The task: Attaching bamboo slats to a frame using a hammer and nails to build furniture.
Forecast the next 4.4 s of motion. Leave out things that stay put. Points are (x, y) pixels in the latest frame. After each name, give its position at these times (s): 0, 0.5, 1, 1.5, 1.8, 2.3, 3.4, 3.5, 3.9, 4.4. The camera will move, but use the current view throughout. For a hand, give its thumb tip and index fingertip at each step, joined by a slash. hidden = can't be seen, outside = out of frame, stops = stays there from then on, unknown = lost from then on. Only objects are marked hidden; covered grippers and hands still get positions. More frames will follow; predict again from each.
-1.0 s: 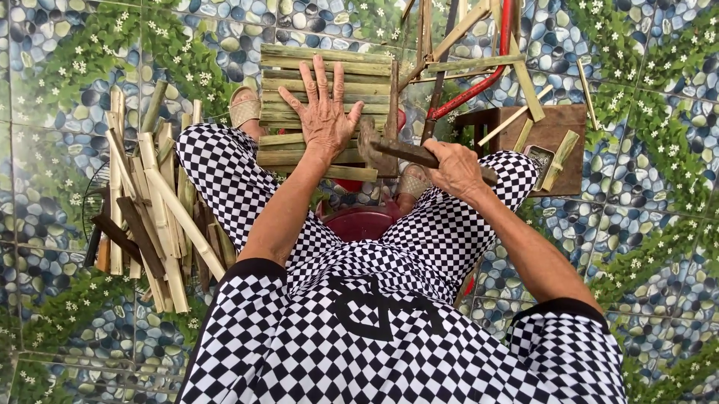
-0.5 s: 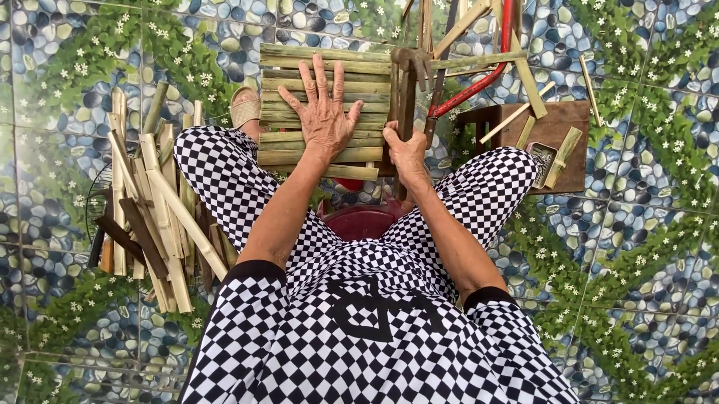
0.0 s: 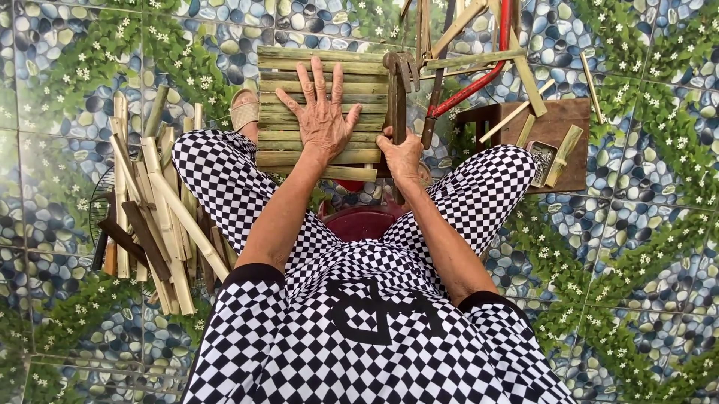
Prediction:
claw hammer with dark wooden handle: (400, 108) (399, 107) (409, 123) (410, 135) (405, 132) (422, 148) (405, 167) (404, 177) (413, 166) (537, 160)
right hand: (381, 138)/(385, 134) (380, 136)/(384, 133) (393, 150)/(394, 145) (399, 163)/(400, 161) (396, 159)/(402, 154) (412, 173)/(413, 171) (398, 193)/(410, 180) (403, 200)/(412, 194) (404, 195)/(411, 185) (516, 185)/(526, 185)

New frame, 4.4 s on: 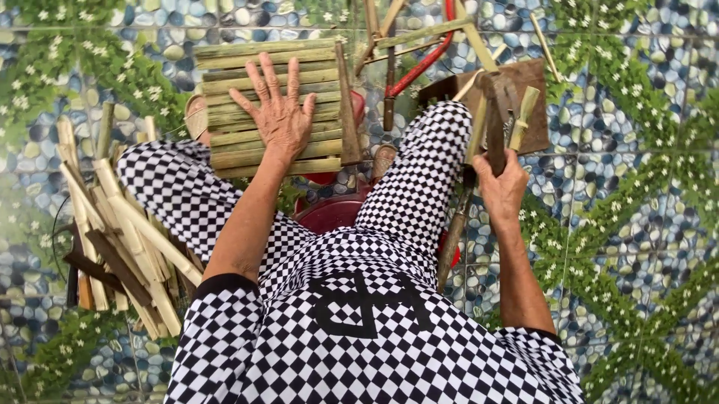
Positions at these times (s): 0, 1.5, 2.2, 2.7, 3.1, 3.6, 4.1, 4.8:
claw hammer with dark wooden handle: (494, 129) (512, 125) (518, 118) stops
long pale flat bamboo slat: (469, 27) (469, 27) (469, 27) (469, 27) (469, 27) (469, 27) (453, 3) (449, 22)
right hand: (478, 156)/(488, 156) (493, 144)/(513, 146) (483, 73)/(498, 63) (489, 78)/(494, 74) (492, 75)/(493, 76) (448, 42)/(445, 22) (453, 33)/(455, 34) (482, 68)/(474, 64)

